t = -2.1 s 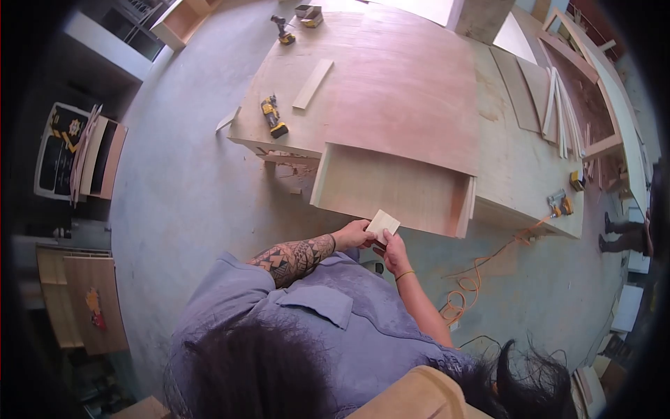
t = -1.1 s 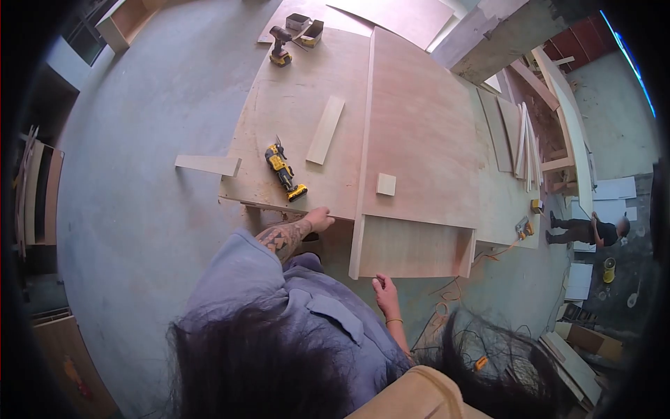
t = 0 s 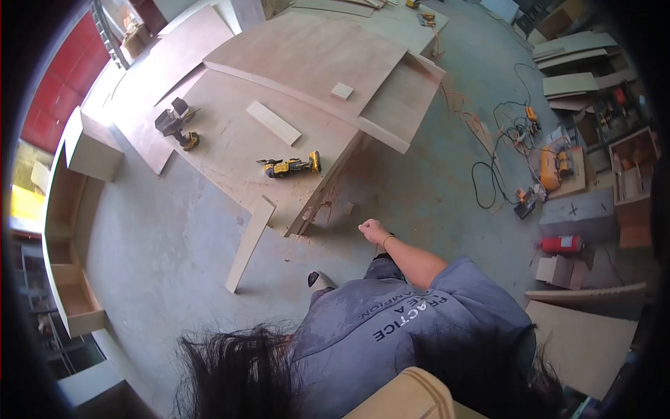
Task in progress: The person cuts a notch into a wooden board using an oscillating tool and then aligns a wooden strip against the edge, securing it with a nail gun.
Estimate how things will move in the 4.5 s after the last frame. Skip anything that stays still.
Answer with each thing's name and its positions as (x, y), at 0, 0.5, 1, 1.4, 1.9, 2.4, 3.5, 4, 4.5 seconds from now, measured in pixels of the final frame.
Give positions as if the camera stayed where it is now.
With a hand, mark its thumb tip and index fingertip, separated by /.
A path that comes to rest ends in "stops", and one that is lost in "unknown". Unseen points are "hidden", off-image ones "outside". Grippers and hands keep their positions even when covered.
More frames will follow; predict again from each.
left hand: (290, 332)/(286, 330) (269, 277)/(269, 275) (369, 215)/(364, 215) (375, 182)/(371, 184) (427, 88)/(421, 89) (445, 65)/(441, 66) (436, 47)/(428, 45) (426, 66)/(419, 71) (426, 66)/(421, 69)
right hand: (357, 227)/(361, 231) (390, 247)/(394, 247) (463, 252)/(463, 257) (492, 189)/(489, 194) (502, 159)/(499, 165) (516, 122)/(514, 126) (496, 58)/(497, 63) (442, 27)/(442, 29) (426, 26)/(427, 28)

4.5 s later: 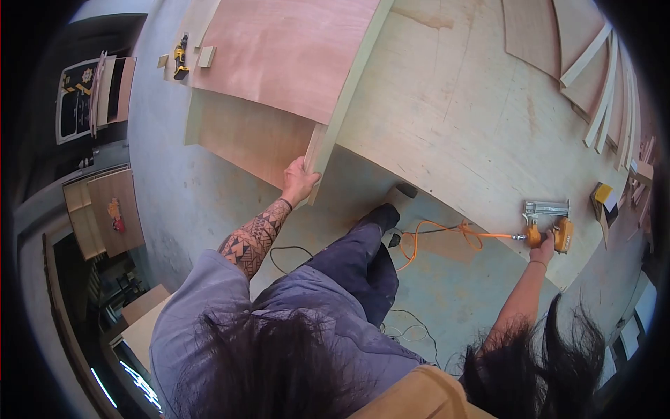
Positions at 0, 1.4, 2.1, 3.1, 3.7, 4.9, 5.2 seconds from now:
small square wooden block: (207, 57) (207, 57) (207, 57) (207, 57) (207, 57) (227, 96) (262, 207)
orange pneumatic nail gun: (549, 226) (355, 170) (353, 222) (359, 257) (340, 362) (267, 353) (307, 354)
left hand: (318, 173)/(310, 163) (319, 174)/(311, 164) (324, 148)/(308, 144) (324, 142)/(310, 137) (225, 226)/(223, 224) (225, 102)/(235, 83) (264, 204)/(270, 194)
right hand: (549, 229)/(547, 230) (353, 163)/(355, 167) (355, 207)/(359, 212) (370, 246)/(371, 250) (349, 351)/(351, 352) (270, 344)/(270, 347) (310, 344)/(312, 345)

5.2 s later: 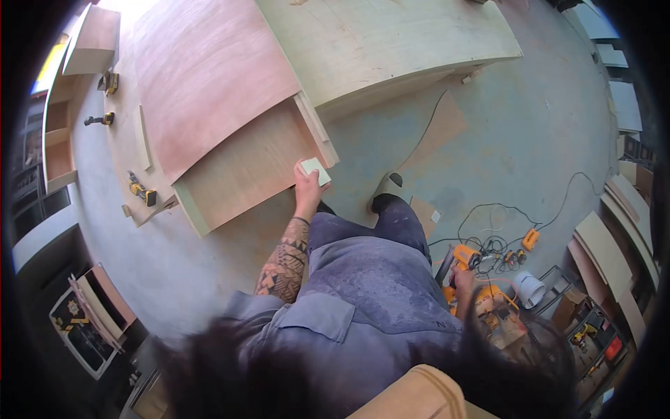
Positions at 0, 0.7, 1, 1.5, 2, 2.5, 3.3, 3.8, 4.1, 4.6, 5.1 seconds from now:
small square wooden block: (315, 172) (327, 148) (325, 149) (336, 154) (335, 159) (335, 158) (334, 154) (334, 156) (332, 156) (336, 155) (330, 150)
orange pneumatic nail gun: (460, 267) (466, 253) (458, 260) (452, 231) (436, 240) (432, 238) (380, 174) (370, 163) (372, 163) (384, 168) (381, 168)
left hand: (315, 168)/(311, 162) (329, 149)/(305, 142) (336, 152)/(301, 138) (341, 159)/(333, 133) (341, 168)/(339, 150) (328, 162)/(338, 144) (329, 153)/(331, 142) (329, 154)/(305, 130) (326, 154)/(301, 132) (339, 166)/(338, 152) (337, 167)/(336, 151)
right hand: (452, 265)/(454, 265) (460, 253)/(462, 254) (453, 259)/(454, 262) (448, 229)/(449, 233) (430, 237)/(430, 240) (426, 237)/(428, 240) (379, 172)/(375, 172) (368, 158)/(366, 159) (370, 159)/(366, 160) (382, 163)/(379, 164) (381, 166)/(377, 166)

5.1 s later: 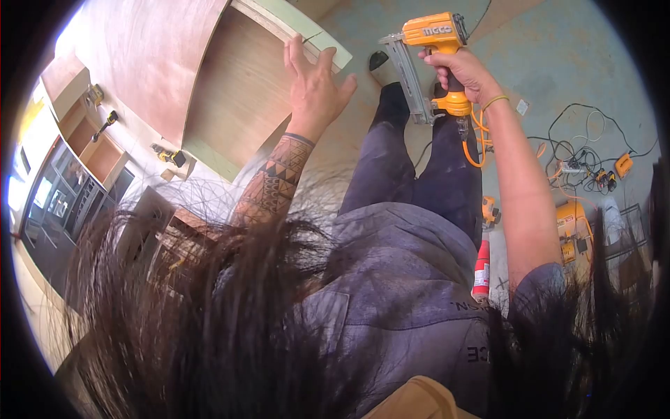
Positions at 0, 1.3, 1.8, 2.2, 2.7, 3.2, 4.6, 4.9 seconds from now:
small square wooden block: (323, 53) (344, 64) (356, 67) (359, 68) (352, 73) (352, 75) (350, 64) (349, 62)
orange pneumatic nail gun: (429, 61) (415, 54) (415, 56) (418, 57) (418, 58) (416, 57) (422, 56) (421, 56)
left hand: (347, 74)/(337, 51) (363, 75)/(298, 65) (376, 77)/(343, 81) (377, 74)/(361, 75) (362, 95)/(348, 76) (350, 93)/(357, 77) (356, 76)/(364, 67) (355, 75)/(362, 65)
right hand: (427, 58)/(422, 58) (413, 53)/(408, 55) (412, 57)/(408, 57) (412, 57)/(407, 55) (413, 56)/(409, 55) (415, 53)/(413, 54) stops

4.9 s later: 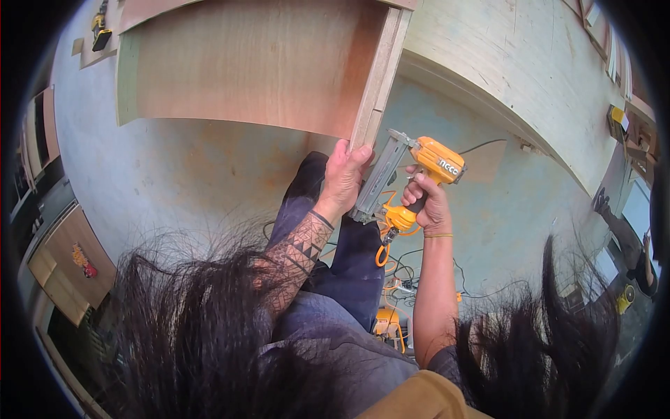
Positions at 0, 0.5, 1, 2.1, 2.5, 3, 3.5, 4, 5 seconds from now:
orange pneumatic nail gun: (416, 177) (418, 177) (428, 182) (428, 184) (426, 182) (433, 185) (436, 187) (445, 189) (498, 193)
left hand: (364, 147)/(364, 136) (358, 144)/(359, 132) (376, 170)/(371, 145) (376, 166)/(371, 148) (357, 151)/(335, 140) (375, 102)/(374, 75) (403, 73)/(380, 55) (404, 74)/(376, 56) (409, 79)/(381, 56)
right hand: (419, 176)/(409, 170) (418, 175)/(409, 169) (418, 176)/(410, 168) (415, 174)/(408, 171) (415, 176)/(409, 172) (414, 177)/(409, 174) (412, 176)/(414, 179) (426, 178)/(421, 175) (480, 183)/(479, 180)

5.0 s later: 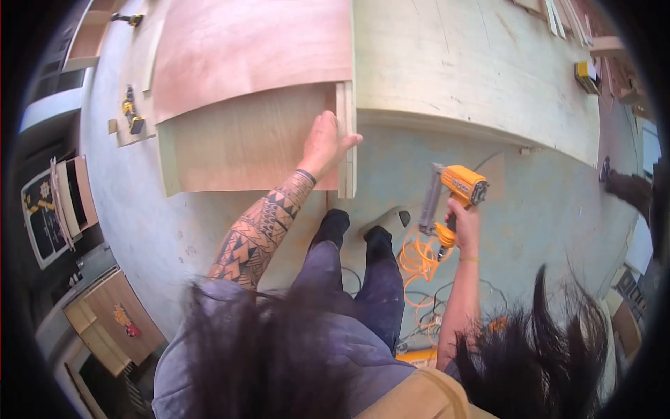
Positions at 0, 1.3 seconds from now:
orange pneumatic nail gun: (452, 199) (489, 72)
left hand: (358, 137)/(334, 127) (348, 159)/(330, 143)
right hand: (451, 199)/(451, 197) (408, 309)/(417, 301)

